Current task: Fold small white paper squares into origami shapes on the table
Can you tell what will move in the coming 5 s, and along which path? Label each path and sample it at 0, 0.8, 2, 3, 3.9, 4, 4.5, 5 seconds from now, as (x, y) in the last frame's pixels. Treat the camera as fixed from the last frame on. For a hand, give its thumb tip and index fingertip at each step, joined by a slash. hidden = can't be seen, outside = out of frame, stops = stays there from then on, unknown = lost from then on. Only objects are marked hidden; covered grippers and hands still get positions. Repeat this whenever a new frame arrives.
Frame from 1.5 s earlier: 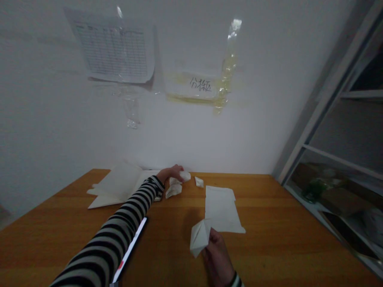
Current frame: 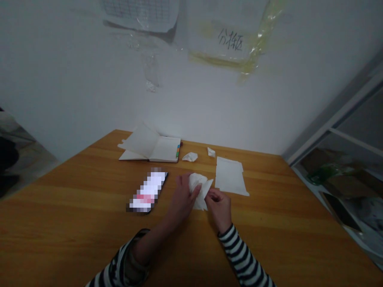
small folded white origami piece: (205, 191) (201, 140) (198, 145) stops
creased white folded paper: (197, 188) (191, 146) stops
white paper sheet with red print: (230, 175) (230, 175) (223, 179) (192, 190) (191, 194) (191, 197) (198, 185) (201, 191)
left hand: (199, 185)/(194, 177) (201, 148)/(197, 133) (204, 203)/(207, 190) (188, 180)/(191, 182) unknown
right hand: (203, 195)/(201, 194) (220, 186)/(216, 184) (217, 193)/(215, 191) (185, 220)/(177, 215) (205, 201)/(201, 193) (204, 202)/(201, 197) (208, 194)/(211, 204) (210, 193)/(207, 194)

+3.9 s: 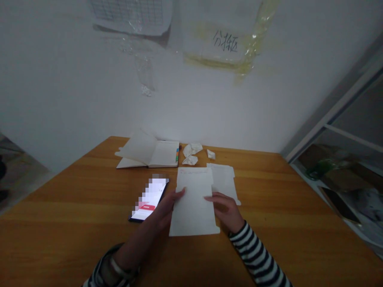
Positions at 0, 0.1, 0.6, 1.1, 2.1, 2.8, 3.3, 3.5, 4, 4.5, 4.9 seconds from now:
white paper sheet with red print: (194, 200) (195, 203) (201, 190) (205, 197) (206, 196) (206, 196) (206, 196) (207, 196) (213, 218) (215, 209) (207, 207)
right hand: (210, 206)/(205, 199) (208, 208)/(205, 202) (212, 200)/(215, 209) (214, 198)/(211, 199) (214, 198)/(219, 187) (219, 195)/(216, 189) (220, 194)/(216, 189) (222, 192)/(216, 190) (214, 201)/(212, 204) (220, 192)/(218, 200) (215, 192)/(212, 200)

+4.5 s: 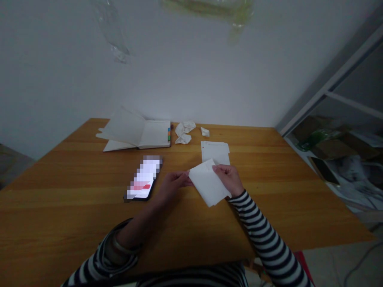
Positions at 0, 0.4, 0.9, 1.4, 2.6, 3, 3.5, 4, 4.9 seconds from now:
white paper sheet with red print: (209, 183) (201, 182) (202, 178) (204, 177) (197, 169) (194, 179) (196, 172) (198, 167) (194, 170)
left hand: (192, 172)/(196, 178) (191, 171)/(193, 178) (196, 175)/(196, 185) (198, 181)/(192, 194) (183, 165)/(186, 162) (188, 171)/(188, 166) (189, 175)/(190, 163) (190, 172)/(189, 157) (183, 167)/(188, 165)
right hand: (214, 167)/(211, 174) (208, 167)/(205, 175) (212, 166)/(209, 172) (216, 166)/(211, 170) (208, 168)/(207, 175) (209, 171)/(214, 152) (203, 179)/(201, 175) (210, 168)/(214, 176) (206, 171)/(209, 180)

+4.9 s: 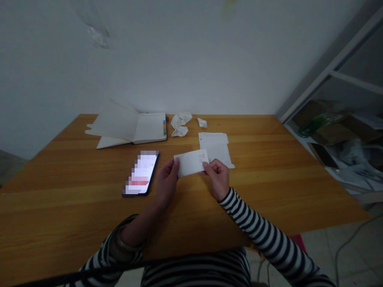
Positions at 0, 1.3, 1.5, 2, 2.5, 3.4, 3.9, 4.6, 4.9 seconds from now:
left hand: (180, 160)/(185, 158) (183, 162)/(187, 157) (183, 161)/(186, 158) (183, 162)/(186, 157) (182, 161)/(184, 159) (181, 161)/(183, 158) (196, 165)/(199, 169) (179, 159)/(198, 162) (178, 157)/(195, 161)
right hand: (205, 164)/(208, 172) (206, 163)/(211, 170) (205, 164)/(211, 171) (205, 163)/(211, 162) (201, 165)/(196, 165) (201, 165)/(198, 174) (201, 166)/(198, 176) stops

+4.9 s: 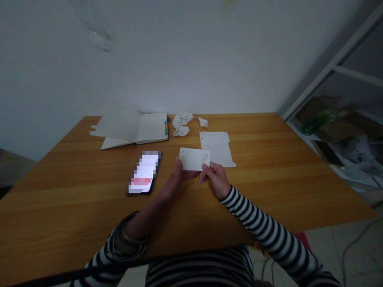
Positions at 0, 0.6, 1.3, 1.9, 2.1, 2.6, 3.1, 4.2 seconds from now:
white paper sheet with red print: (194, 159) (195, 161) (201, 169) (185, 157) (188, 159) (191, 161) (192, 160) (192, 168)
left hand: (179, 156)/(196, 160) (186, 160)/(188, 159) (197, 170)/(198, 170) (184, 161)/(185, 163) (190, 164)/(190, 162) (192, 165)/(194, 163) (198, 172)/(199, 166) (197, 174)/(195, 174)
right hand: (203, 164)/(202, 177) (205, 162)/(201, 161) (204, 163)/(206, 171) (198, 172)/(201, 151) (201, 167)/(198, 157) (201, 171)/(200, 160) (205, 164)/(204, 164) (201, 170)/(199, 171)

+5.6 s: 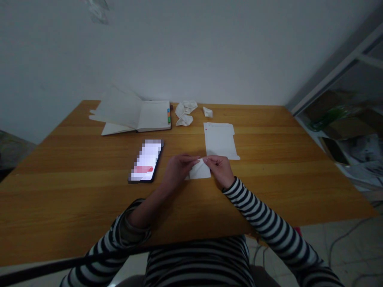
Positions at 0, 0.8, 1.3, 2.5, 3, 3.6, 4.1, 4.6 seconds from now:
white paper sheet with red print: (199, 169) (199, 167) (200, 164) (200, 154) (201, 155) (202, 155) stops
left hand: (199, 162)/(200, 158) (196, 159)/(196, 159) (195, 156)/(194, 156) (183, 143)/(193, 147) (196, 154)/(200, 157) (196, 153)/(202, 154) (201, 159)/(201, 147) (196, 155)/(201, 148)
right hand: (203, 159)/(199, 163) (199, 164)/(198, 165) (197, 165)/(196, 160) (211, 158)/(206, 157) (201, 162)/(200, 164) (204, 157)/(205, 164) (207, 154)/(209, 162) (208, 154)/(210, 161)

